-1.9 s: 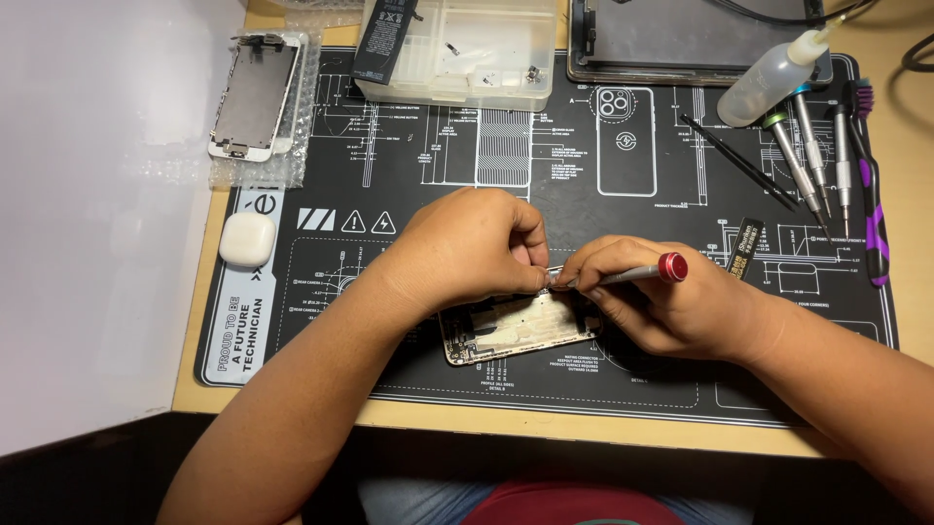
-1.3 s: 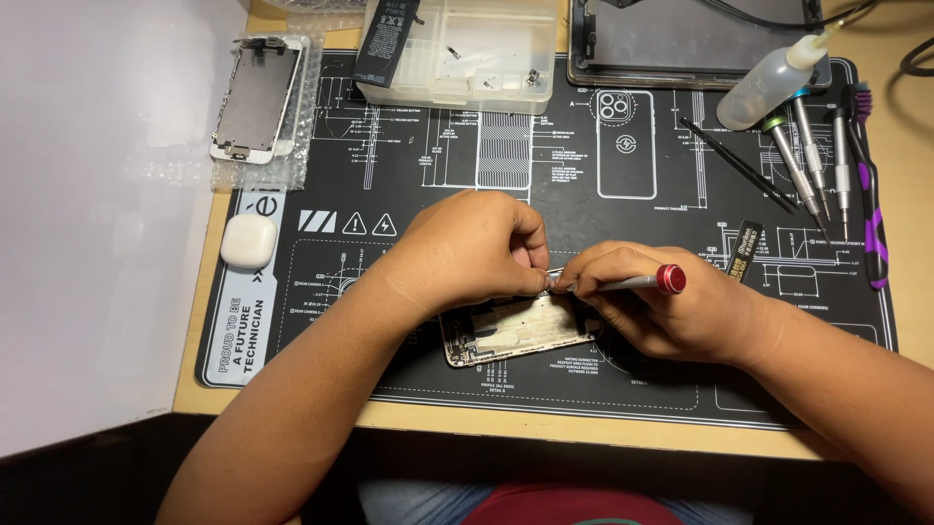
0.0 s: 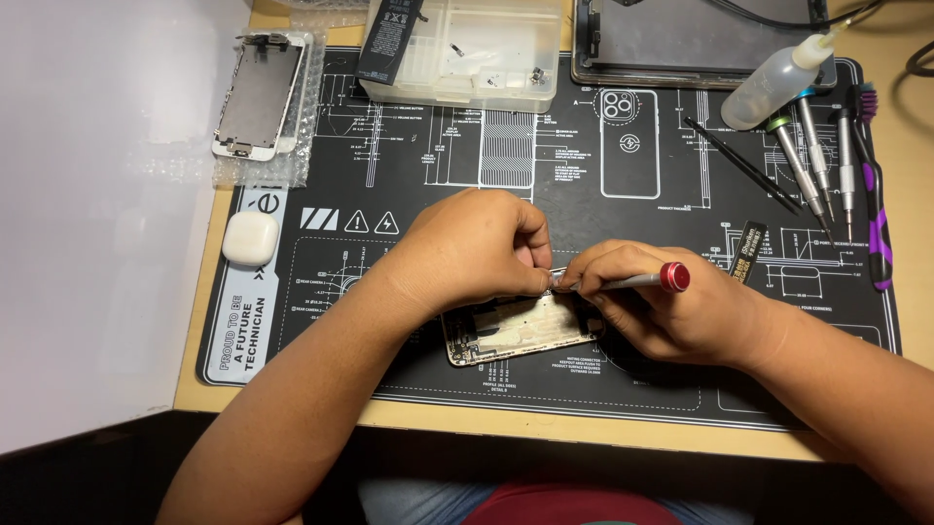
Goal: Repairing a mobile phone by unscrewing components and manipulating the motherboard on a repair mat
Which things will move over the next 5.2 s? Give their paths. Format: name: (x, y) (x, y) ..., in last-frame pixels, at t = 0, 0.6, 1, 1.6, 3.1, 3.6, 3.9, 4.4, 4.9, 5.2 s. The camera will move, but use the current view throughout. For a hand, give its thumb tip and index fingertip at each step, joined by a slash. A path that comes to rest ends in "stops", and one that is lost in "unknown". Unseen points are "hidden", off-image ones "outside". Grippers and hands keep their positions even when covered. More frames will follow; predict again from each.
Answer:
opened phone chassis: (520, 321) (520, 320) (519, 319) (523, 320) (531, 316) (543, 307) (555, 285) (557, 285) (568, 261) (570, 261)
red-capped screwdriver: (633, 281) (636, 282) (631, 280) (638, 280) (715, 303) (644, 249) (638, 262) (620, 274) (630, 249) (629, 249)
left hand: (543, 280)/(533, 273) (543, 280)/(533, 273) (543, 281)/(534, 274) (534, 275)/(534, 270) (550, 395)/(545, 265) (523, 357)/(588, 249) (538, 339)/(607, 201) (540, 296)/(562, 191) (521, 56)/(517, 54) (535, 63)/(531, 59)
right hand: (587, 288)/(583, 286) (589, 290)/(583, 288) (585, 290)/(582, 288) (588, 287)/(587, 288) (678, 299)/(657, 284) (637, 245)/(631, 239) (598, 337)/(638, 250) (591, 322)/(633, 269) (603, 302)/(647, 249) (604, 300)/(649, 250)

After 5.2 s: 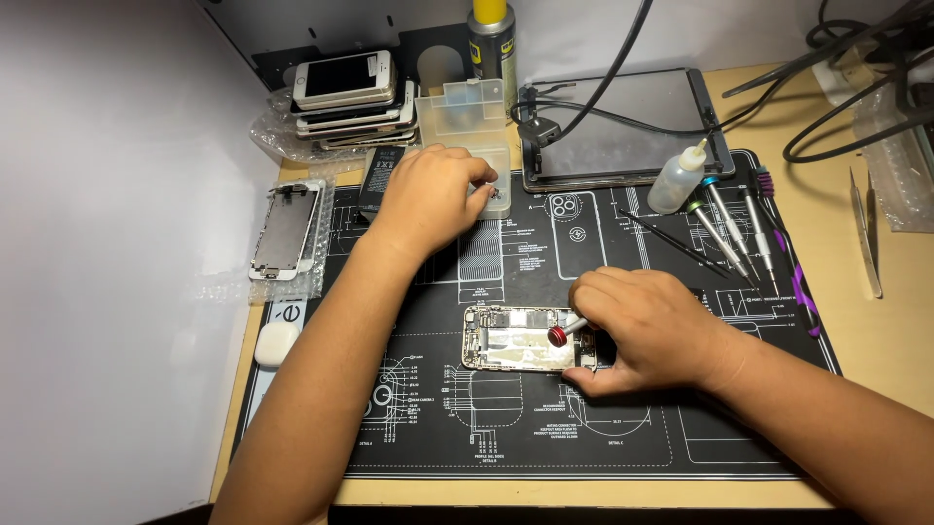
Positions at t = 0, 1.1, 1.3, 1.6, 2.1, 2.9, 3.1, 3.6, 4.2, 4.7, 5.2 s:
opened phone chassis: (531, 338) (533, 338) (534, 329) (544, 305) stops
red-capped screwdriver: (578, 324) (576, 321) (574, 318) (585, 301) (590, 303) (590, 300) (590, 300) (588, 301) (587, 301) (581, 310) (582, 308)
small metal phone part: (495, 193) (477, 179) (461, 200) (471, 231) hidden hidden hidden hidden hidden hidden hidden
left hand: (488, 187)/(486, 184) (475, 185)/(462, 180) (454, 206)/(448, 196) (461, 239)/(473, 230) (465, 264)/(479, 261) (488, 267)/(490, 265) (486, 276)/(485, 277) (491, 268)/(491, 267) (491, 268)/(490, 262) stops
right hand: (564, 370)/(594, 323) (565, 370)/(595, 323) (560, 366)/(599, 323) (567, 345)/(610, 311) (561, 340)/(614, 322) (565, 328)/(613, 316) (563, 328)/(612, 315) (563, 331)/(611, 316) (564, 332)/(610, 316) (552, 361)/(600, 322) (555, 364)/(602, 325)

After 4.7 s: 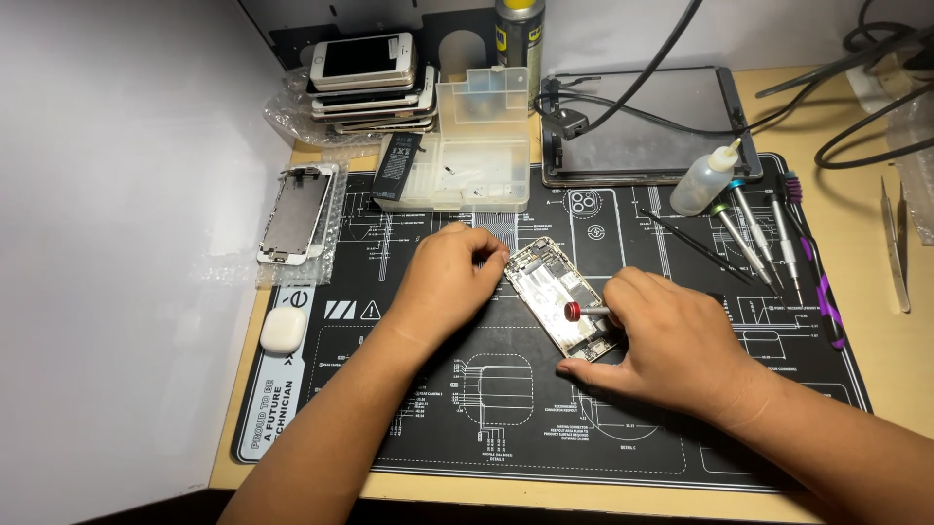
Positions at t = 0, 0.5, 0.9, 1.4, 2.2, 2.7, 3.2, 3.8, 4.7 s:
opened phone chassis: (562, 300) (563, 297) (555, 340) (556, 354) (539, 311) (534, 315) (513, 325) stops
red-capped screwdriver: (600, 311) (601, 309) (653, 301) (662, 272) (650, 267) (641, 270) (651, 259) (652, 252) (596, 197)
left hand: (500, 256)/(500, 257) (505, 257)/(506, 253) (528, 267)/(534, 256) (550, 277)/(557, 268) (584, 351)/(549, 247) (557, 352)/(541, 258) (518, 364)/(522, 281) (515, 364)/(533, 279) (512, 369)/(514, 292)
right hand: (567, 362)/(620, 324) (570, 366)/(622, 327) (597, 311)/(647, 331) (599, 297)/(655, 313) (598, 286)/(643, 306) (586, 301)/(638, 308) (645, 252)/(629, 289) (631, 258)/(620, 260) (566, 211)/(570, 173)

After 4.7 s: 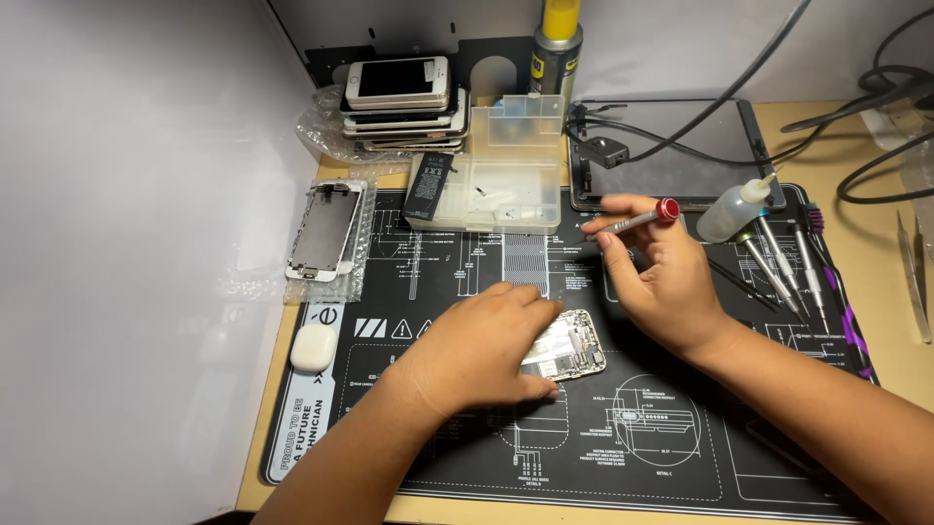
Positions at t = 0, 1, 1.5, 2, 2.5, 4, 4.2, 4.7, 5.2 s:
red-capped screwdriver: (630, 223) (547, 198) (568, 202) (586, 259) (604, 254) (664, 238) stops
green-capped screwdriver: (771, 274) (771, 274) (771, 274) (771, 274) (771, 274) (756, 246) (738, 252) (644, 234) (670, 260)
left hand: (551, 393)/(549, 315) (503, 301)/(504, 282) (503, 295)/(499, 283) (526, 300)/(525, 282) (525, 292)/(526, 289) (554, 300)/(542, 302) (557, 301)/(547, 302) (560, 296)/(553, 293) (577, 293)/(570, 285)
right hand: (603, 236)/(609, 200) (547, 199)/(542, 190) (567, 200)/(562, 191) (577, 257)/(573, 248) (593, 260)/(585, 231) (767, 254)/(779, 254) (737, 263)/(751, 261) (628, 262)/(663, 187) (647, 266)/(738, 219)

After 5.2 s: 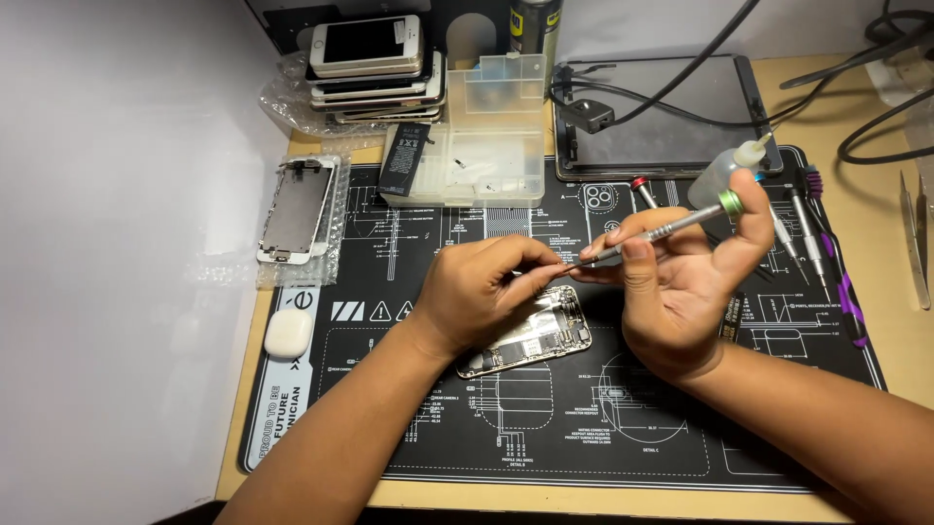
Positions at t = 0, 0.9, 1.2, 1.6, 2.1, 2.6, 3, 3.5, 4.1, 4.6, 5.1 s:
green-capped screwdriver: (657, 233) (662, 234) (657, 234) (654, 233) (653, 230) (636, 268) (622, 296) (607, 293) (599, 302) (596, 306) (589, 306)
left hand: (560, 271)/(552, 263) (571, 284)/(558, 274) (571, 286)/(555, 275) (570, 285)/(560, 275) (571, 294)/(559, 235) (549, 295)/(555, 288) (550, 377)/(545, 289) (552, 375)/(546, 293) stops
right hand: (633, 240)/(730, 186) (633, 239)/(734, 185) (627, 239)/(724, 184) (627, 237)/(725, 180) (630, 233)/(722, 174) (615, 283)/(683, 216) (598, 317)/(652, 252) (591, 311)/(629, 247) (586, 315)/(617, 257) (589, 315)/(606, 272) (585, 308)/(594, 267)

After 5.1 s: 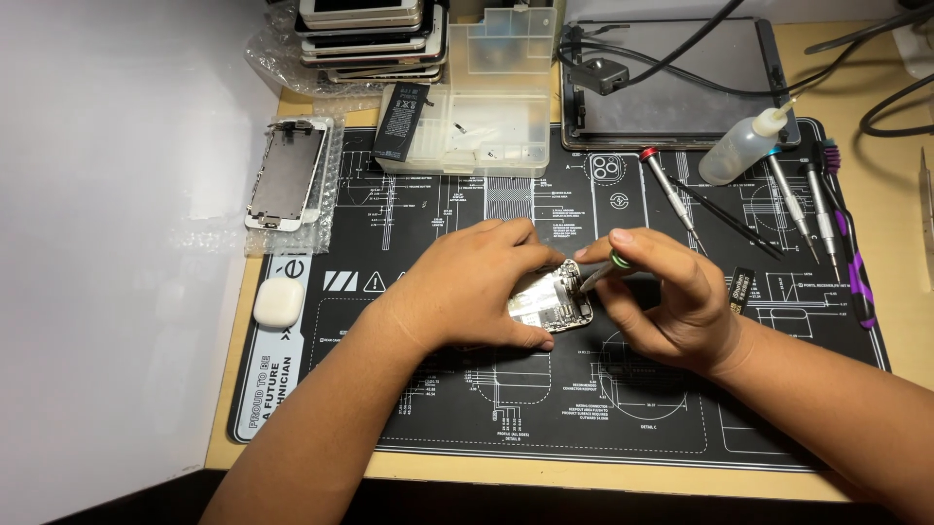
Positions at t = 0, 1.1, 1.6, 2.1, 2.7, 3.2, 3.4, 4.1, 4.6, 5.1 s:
green-capped screwdriver: (598, 274) (603, 281) (602, 279) (643, 267) (676, 251) (676, 243) (670, 237) (617, 240) (603, 243) (602, 242)
left hand: (553, 352)/(542, 268) (554, 351)/(539, 269) (552, 350)/(537, 267) (545, 345)/(540, 265) (551, 331)/(533, 240) (558, 306)/(515, 232) (557, 302)/(513, 230) (523, 254)/(488, 238) (426, 173)/(428, 166) (477, 220)/(476, 223)
right hand: (590, 279)/(603, 235) (590, 285)/(604, 251) (592, 290)/(609, 247) (631, 280)/(684, 226) (652, 257)/(678, 217) (655, 247)/(672, 204) (649, 241)/(663, 203) (614, 241)/(605, 221) (606, 249)/(604, 234) (607, 248)/(607, 237)

